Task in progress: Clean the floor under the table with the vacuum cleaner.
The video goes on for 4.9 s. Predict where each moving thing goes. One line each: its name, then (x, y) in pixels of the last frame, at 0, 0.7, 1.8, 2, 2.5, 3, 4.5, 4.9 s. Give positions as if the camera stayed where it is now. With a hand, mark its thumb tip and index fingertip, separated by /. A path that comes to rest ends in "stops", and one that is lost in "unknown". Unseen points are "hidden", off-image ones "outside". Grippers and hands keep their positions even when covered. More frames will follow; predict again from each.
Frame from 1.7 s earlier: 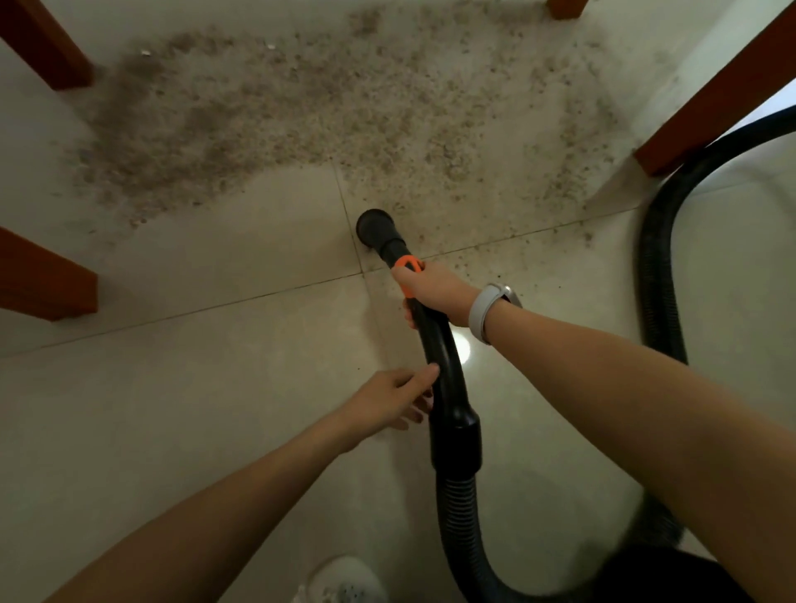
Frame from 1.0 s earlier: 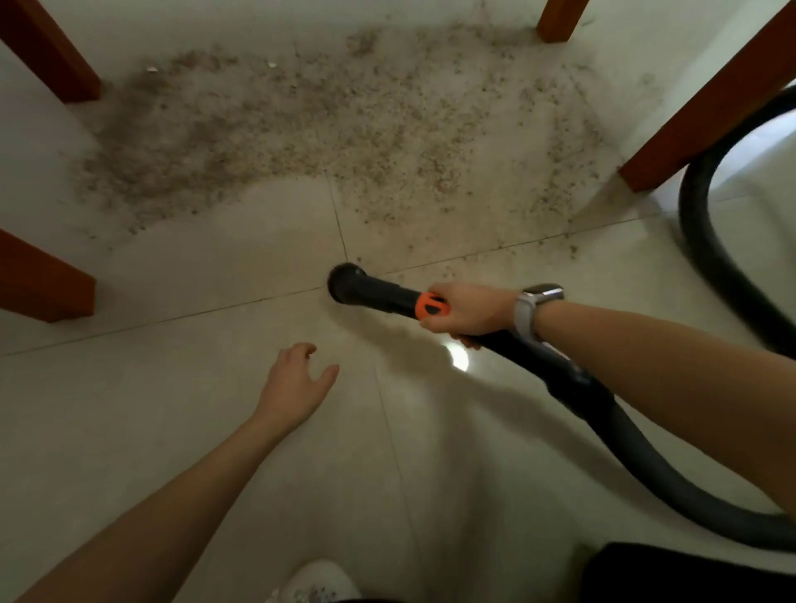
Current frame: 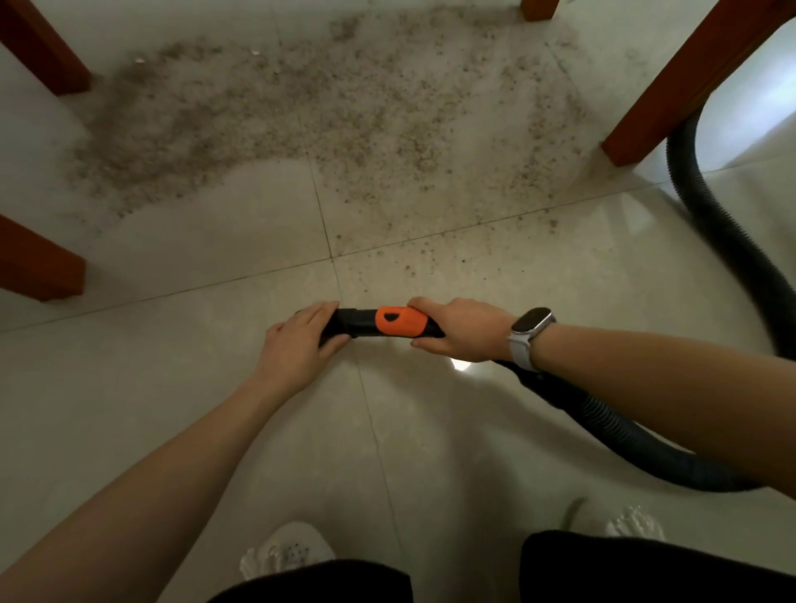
black vacuum hose with orange-collared handle and round brush nozzle: (500, 352) (539, 374) (484, 323) (464, 304) (485, 339) (470, 339) (470, 329) (419, 300)
left hand: (345, 331)/(335, 297) (323, 382)/(289, 340) (367, 372)/(333, 313) (367, 372)/(334, 312) (367, 371)/(334, 311) (364, 365)/(334, 314) (427, 265)/(413, 265) (383, 227)/(379, 231)
right hand: (412, 338)/(408, 306) (452, 354)/(451, 328) (415, 276)/(427, 260) (395, 251)/(409, 240) (409, 294)/(419, 279) (401, 288)/(411, 278) (448, 322)/(462, 321) (425, 335)/(431, 331)

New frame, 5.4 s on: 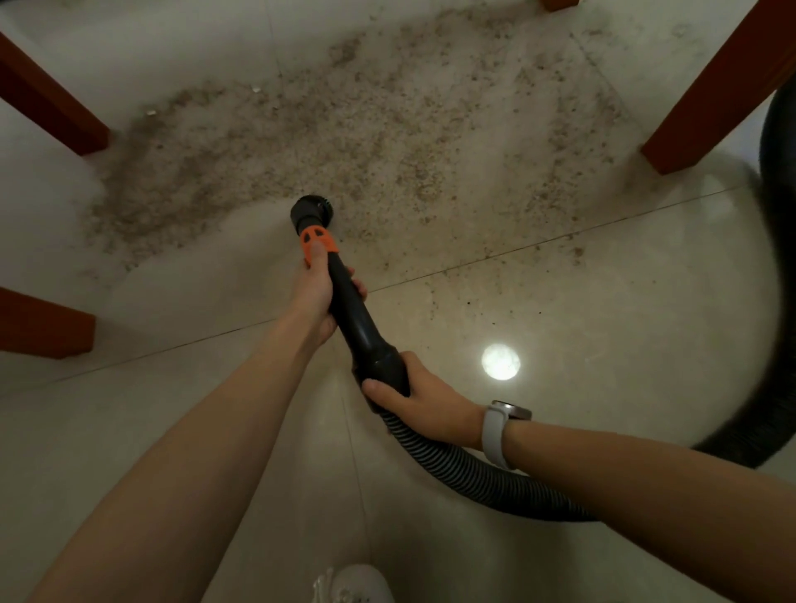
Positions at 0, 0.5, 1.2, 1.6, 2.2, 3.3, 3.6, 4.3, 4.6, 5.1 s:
black vacuum hose with orange-collared handle and round brush nozzle: (356, 322) (371, 347) (405, 396) (376, 297) (395, 385) (410, 454) (446, 465) (452, 471) stops
left hand: (323, 239)/(340, 259) (349, 270)/(357, 287) (390, 315)/(392, 317) (361, 224)/(384, 260) (383, 302)/(387, 308) (404, 382)/(400, 376) (448, 390)/(447, 391) (456, 426)/(468, 442) (447, 434)/(461, 457) (440, 428)/(464, 468)
right hand: (361, 381)/(380, 362) (375, 411)/(392, 388) (406, 473)/(418, 437) (375, 351)/(393, 348) (396, 454)/(405, 432) (358, 328)/(359, 344) (408, 327)/(406, 341) (419, 323)/(419, 342) (405, 342)/(417, 353) (411, 355)/(416, 374)

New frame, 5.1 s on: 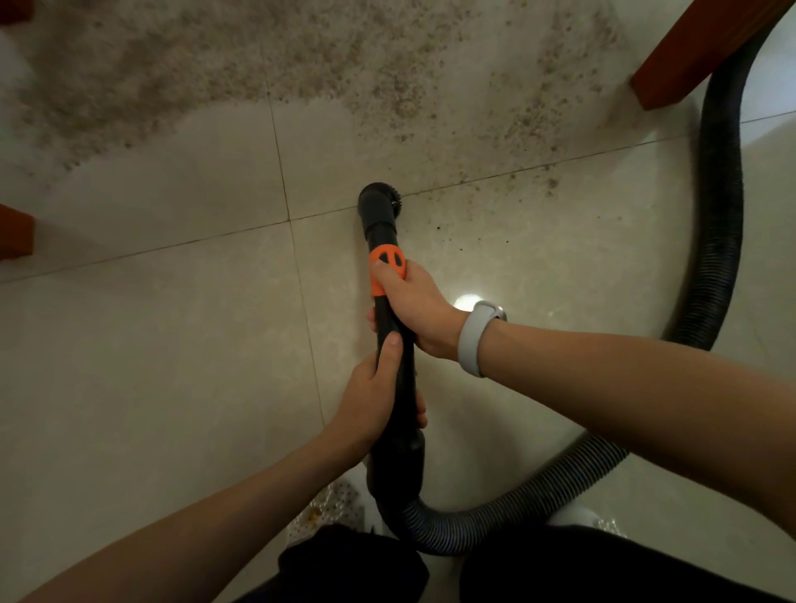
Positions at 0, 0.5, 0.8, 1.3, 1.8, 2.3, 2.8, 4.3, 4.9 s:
black vacuum hose with orange-collared handle and round brush nozzle: (400, 374) (463, 339) (512, 314) (569, 282) (663, 325) (742, 379) (744, 392) (681, 421) (655, 364)
left hand: (397, 333)/(417, 372) (475, 294)/(479, 334) (539, 273)/(525, 317) (608, 230)/(589, 280) (688, 285)/(675, 313) (538, 358)/(544, 300) (488, 367)/(487, 297) (439, 365)/(425, 290) (435, 364)/(425, 291)
right hand: (373, 265)/(377, 282) (456, 233)/(457, 250) (524, 216)/(521, 232) (595, 184)/(587, 196) (655, 215)/(652, 224) (723, 274)/(745, 255) (686, 282)/(683, 273) (573, 335)/(568, 322) (576, 274)/(573, 263)

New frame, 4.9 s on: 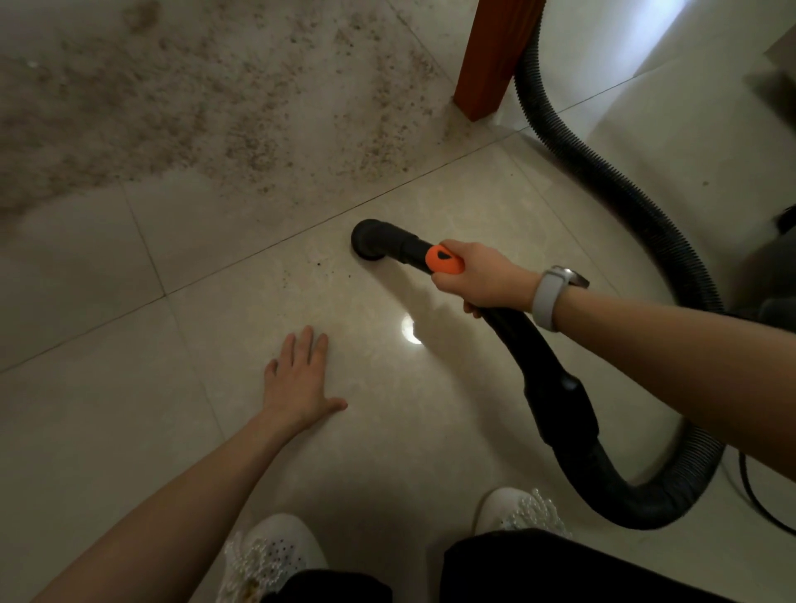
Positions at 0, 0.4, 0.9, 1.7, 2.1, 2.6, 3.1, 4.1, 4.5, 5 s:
black vacuum hose with orange-collared handle and round brush nozzle: (520, 336) (519, 355) (495, 374) (463, 355) (462, 411) (393, 352) (482, 420) (586, 434) (601, 348) (552, 257)
left hand: (347, 395)/(320, 327) (341, 396)/(316, 331) (333, 396)/(302, 333) (292, 407)/(237, 351) (286, 409)/(226, 355) (285, 410)/(224, 357) (279, 398)/(229, 353) (357, 368)/(327, 322) (393, 340)/(376, 281) (397, 329)/(379, 264)
right hand: (434, 277)/(432, 267) (422, 304)/(419, 293) (397, 316)/(395, 305) (359, 318)/(357, 312) (348, 383)/(344, 367) (296, 300)/(299, 276) (368, 381)/(366, 348) (476, 363)/(475, 335) (537, 260)/(540, 247) (525, 179)/(529, 171)

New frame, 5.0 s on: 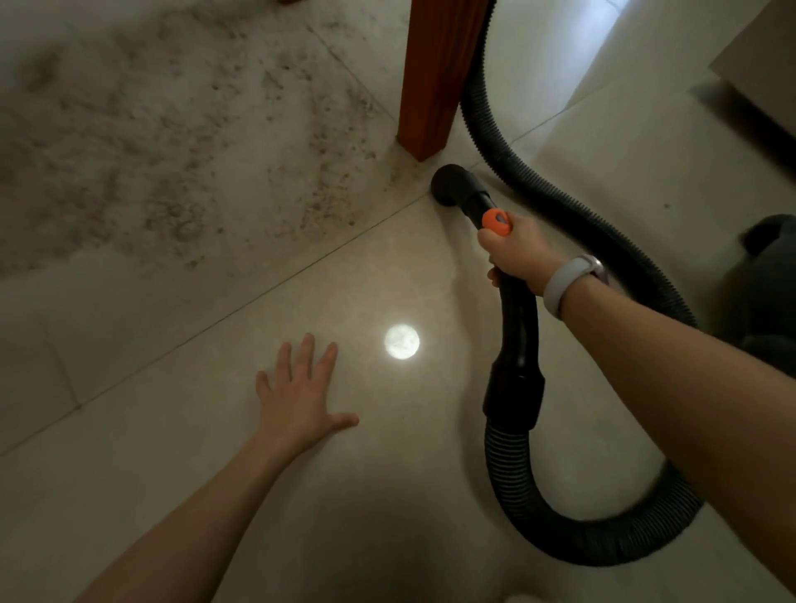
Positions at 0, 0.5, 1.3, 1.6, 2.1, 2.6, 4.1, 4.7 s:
black vacuum hose with orange-collared handle and round brush nozzle: (519, 317) (460, 268) (493, 279) (454, 226) (468, 250) (490, 313) (331, 385) (203, 427)
left hand: (358, 410)/(331, 336) (291, 369)/(262, 296) (293, 370)/(266, 292) (283, 358)/(255, 292) (278, 349)/(217, 293) (278, 349)/(218, 291) (183, 369)/(136, 347) (78, 354)/(89, 357)
right hand: (479, 233)/(483, 223) (417, 189)/(424, 180) (423, 210)/(429, 201) (408, 160)/(406, 162) (407, 176)/(413, 175) (417, 230)/(420, 231) (216, 338)/(230, 315) (112, 442)/(134, 425)

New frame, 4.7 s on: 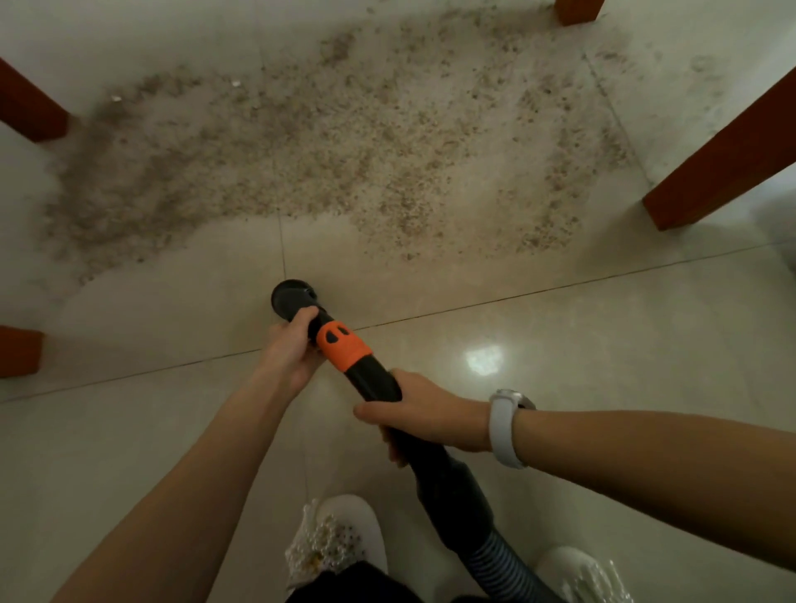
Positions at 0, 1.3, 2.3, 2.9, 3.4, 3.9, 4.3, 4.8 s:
black vacuum hose with orange-collared handle and round brush nozzle: (400, 419) (399, 357) (438, 378) (420, 316) (478, 372) (472, 377) (505, 387) (512, 396)
left hand: (320, 310)/(321, 313) (351, 276)/(352, 278) (400, 294)/(403, 301) (375, 232)/(394, 249) (430, 289)/(429, 289) (422, 292)/(423, 297) (440, 284)/(447, 301) (453, 288)/(454, 302)
right hand: (352, 410)/(368, 402) (383, 367)/(399, 374) (426, 390)/(441, 402) (398, 318)/(422, 331) (467, 382)/(480, 392) (441, 363)/(461, 365) (460, 348)/(479, 362) (457, 339)/(482, 328)

